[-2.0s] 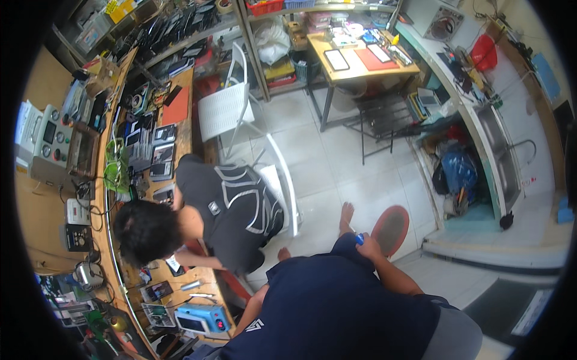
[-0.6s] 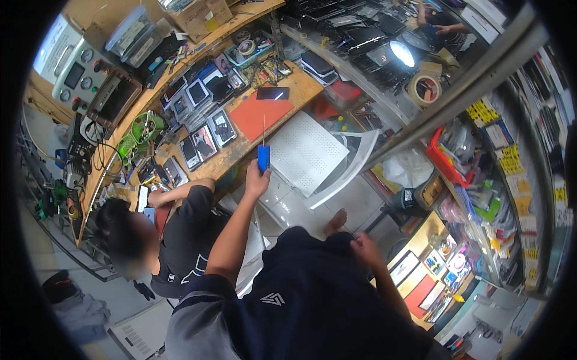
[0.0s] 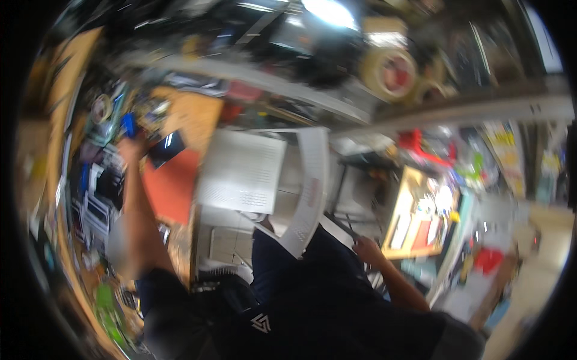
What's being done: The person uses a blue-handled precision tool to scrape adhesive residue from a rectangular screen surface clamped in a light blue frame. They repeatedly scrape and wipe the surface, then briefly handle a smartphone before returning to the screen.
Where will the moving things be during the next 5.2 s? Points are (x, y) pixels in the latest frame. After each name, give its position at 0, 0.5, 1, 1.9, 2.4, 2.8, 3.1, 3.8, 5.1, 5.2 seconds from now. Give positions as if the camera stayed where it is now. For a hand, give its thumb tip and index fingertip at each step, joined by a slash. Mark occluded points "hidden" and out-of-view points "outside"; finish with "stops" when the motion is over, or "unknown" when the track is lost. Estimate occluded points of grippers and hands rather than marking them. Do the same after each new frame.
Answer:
blue-handled precision tool: (129, 124) (125, 104) stops
small white wipe: hidden hidden hidden hidden (292, 314) (285, 350) (269, 357) (216, 357) hidden hidden
left hand: (143, 133)/(130, 141) (230, 191)/(233, 187) (342, 177)/(342, 175) (301, 292)/(299, 290) (298, 327)/(297, 324) outside outside outside outside outside
right hand: (353, 246)/(355, 239) (363, 147)/(364, 138) (363, 133)/(362, 128) (363, 172)/(362, 172) (298, 315)/(292, 314) (288, 351)/(284, 349) (271, 357)/(266, 358) (217, 358)/(212, 356) (127, 235)/(136, 229) (129, 241)/(139, 236)

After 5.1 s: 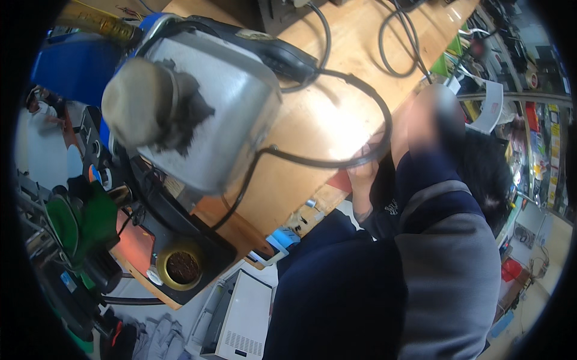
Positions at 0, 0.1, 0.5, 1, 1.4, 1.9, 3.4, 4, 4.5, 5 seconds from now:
smartphone in a dark case: hidden hidden hidden hidden hidden hidden hidden hidden (460, 38) (502, 150)
left hand: (256, 276)/(257, 274) (259, 281)/(260, 279) (254, 282)/(256, 280) (265, 280)/(266, 278) (261, 281)/(262, 278) (286, 271)/(286, 270) (440, 186)/(437, 189) (449, 187)/(450, 189) (453, 148)/(450, 148) (498, 172)/(495, 165)
right hand: (386, 38)/(394, 43) (385, 42)/(394, 48) (364, 67)/(382, 73) (272, 163)/(280, 146) (274, 167)/(277, 148) (356, 242)/(357, 239) (468, 113)/(465, 114) outside (462, 33)/(459, 26) (502, 172)/(501, 154)

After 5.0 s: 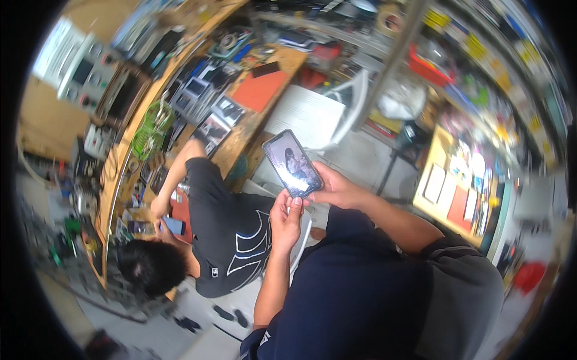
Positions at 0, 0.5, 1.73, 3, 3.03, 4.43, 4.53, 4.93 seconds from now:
smartphone in a dark case: (292, 164) (389, 261) (446, 322) (511, 284) (511, 285) (505, 305) (504, 305) (499, 312)
black charging cable: hidden hidden (486, 305) (490, 304) (489, 303) (471, 314) (475, 318) (470, 322)
left hand: (299, 197)/(302, 189) (365, 281)/(369, 272) (461, 304)/(454, 319) (523, 268)/(521, 275) (523, 269)/(521, 276) (519, 287)/(512, 299) (518, 288)/(511, 300) (513, 295)/(503, 306)
right hand: (307, 194)/(299, 170) (391, 268)/(398, 253) (448, 327)/(447, 326) (503, 316)/(504, 311) (502, 315)/(503, 310) (492, 315)/(492, 313) (496, 312)/(493, 312) (500, 313)/(507, 306)

